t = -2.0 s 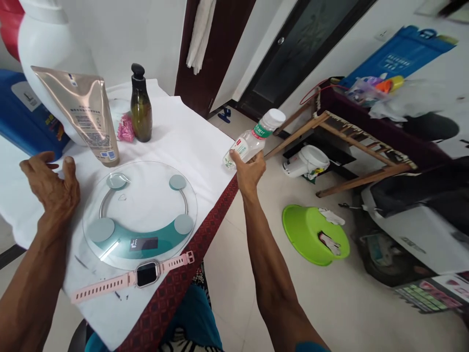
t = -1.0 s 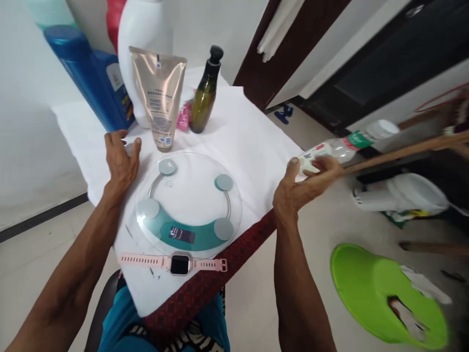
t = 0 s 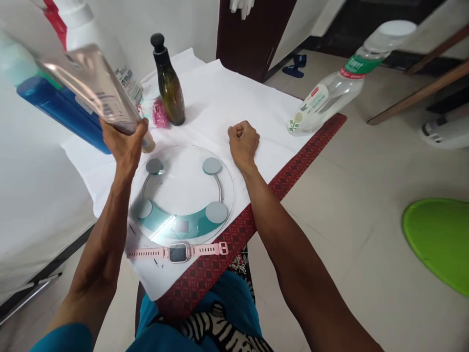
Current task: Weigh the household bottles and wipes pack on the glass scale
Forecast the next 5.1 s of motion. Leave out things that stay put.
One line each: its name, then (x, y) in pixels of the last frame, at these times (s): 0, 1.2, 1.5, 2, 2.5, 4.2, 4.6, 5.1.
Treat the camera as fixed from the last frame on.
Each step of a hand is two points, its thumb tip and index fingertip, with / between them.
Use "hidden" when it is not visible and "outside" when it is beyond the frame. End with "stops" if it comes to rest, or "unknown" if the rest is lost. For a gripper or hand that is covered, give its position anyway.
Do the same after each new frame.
large beige tube: (101, 93) (304, 67) stops
dark green pump bottle: (169, 88) (169, 88) (169, 88) (169, 88) (169, 88) (169, 88) (170, 81) (170, 45)
left hand: (150, 115)/(116, 112) (122, 168)/(128, 151) (91, 176)/(104, 173) (124, 179)/(122, 164) (188, 191)/(167, 169) (281, 114)/(266, 95) (189, 73)/(165, 80) (194, 67)/(166, 60)

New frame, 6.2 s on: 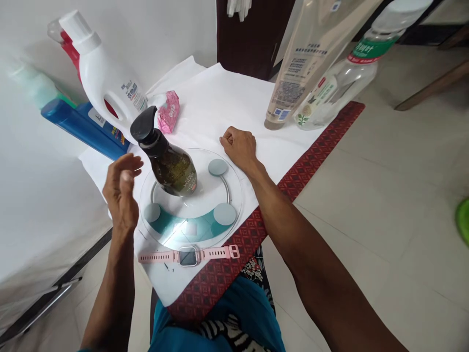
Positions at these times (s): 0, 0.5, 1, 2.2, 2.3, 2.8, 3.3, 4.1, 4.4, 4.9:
dark green pump bottle: (170, 162) (170, 162) (170, 162) (170, 162) (170, 162) (170, 162) (176, 18) (263, 70) (262, 78) (262, 78)
left hand: (128, 172)/(136, 160) (109, 186)/(123, 185) (118, 184)/(128, 185) (111, 190)/(118, 176) (87, 195)/(105, 175) (193, 196)/(157, 157) (214, 48)/(175, 35) (271, 89)/(254, 73) (210, 102)/(190, 74) (176, 122)/(158, 106)

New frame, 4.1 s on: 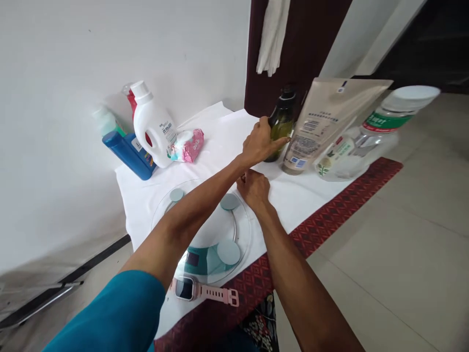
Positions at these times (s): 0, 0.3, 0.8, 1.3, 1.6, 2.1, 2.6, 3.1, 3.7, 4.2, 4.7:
pink wipes pack: (186, 146) (186, 146) (194, 146) (191, 140) (186, 192) (188, 221) (188, 221) (188, 221) (188, 221) (190, 216) (171, 195)
left hand: (288, 139)/(273, 124) (230, 142)/(216, 119) (199, 153)/(186, 139) (191, 140)/(181, 138) (182, 202)/(173, 176) (158, 221)/(166, 193) (140, 222)/(149, 203) (142, 211)/(156, 202) (153, 206)/(157, 202) (195, 233)/(179, 194) (170, 186)/(164, 179)

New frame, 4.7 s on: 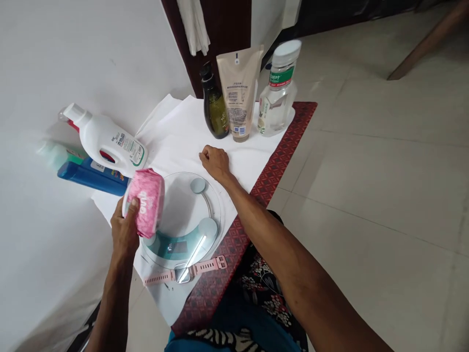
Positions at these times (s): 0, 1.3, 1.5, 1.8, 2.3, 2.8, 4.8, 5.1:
pink wipes pack: (145, 201) (193, 124) stops
white detergent jug: (110, 142) (112, 144) (113, 143) (112, 143) (114, 177) (125, 186) hidden (120, 173)
left hand: (137, 195)/(133, 190) (112, 145)/(104, 142) (114, 143)/(109, 142) (103, 142)/(103, 149) (93, 193)/(93, 216) (86, 209)/(111, 219) unknown

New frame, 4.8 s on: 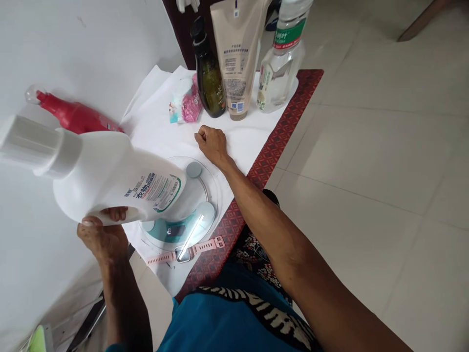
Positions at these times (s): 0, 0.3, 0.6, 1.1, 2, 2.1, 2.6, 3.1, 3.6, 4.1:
white detergent jug: hidden (108, 163) (112, 111) (133, 76) stops
blue bottle: (57, 168) (57, 168) (57, 168) (57, 168) (79, 172) (80, 171) (86, 169) (84, 172) (67, 203) (129, 191)

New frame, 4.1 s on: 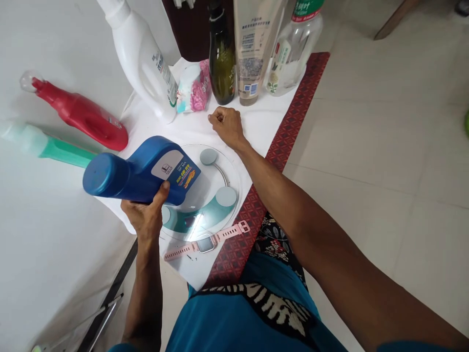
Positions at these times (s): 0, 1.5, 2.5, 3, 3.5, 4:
blue bottle: (150, 174) (148, 169) (191, 94) (186, 91) stops
red detergent bottle: (84, 115) (84, 115) (84, 115) (87, 121) (90, 127) (85, 148)
left hand: (166, 181)/(152, 179) (160, 176)/(146, 171) (184, 112)/(164, 100) unknown
right hand: (205, 116)/(209, 123) (209, 110)/(210, 119) (222, 100)/(224, 108) (217, 105)/(219, 115) (214, 108)/(215, 116) (212, 105)/(212, 113)

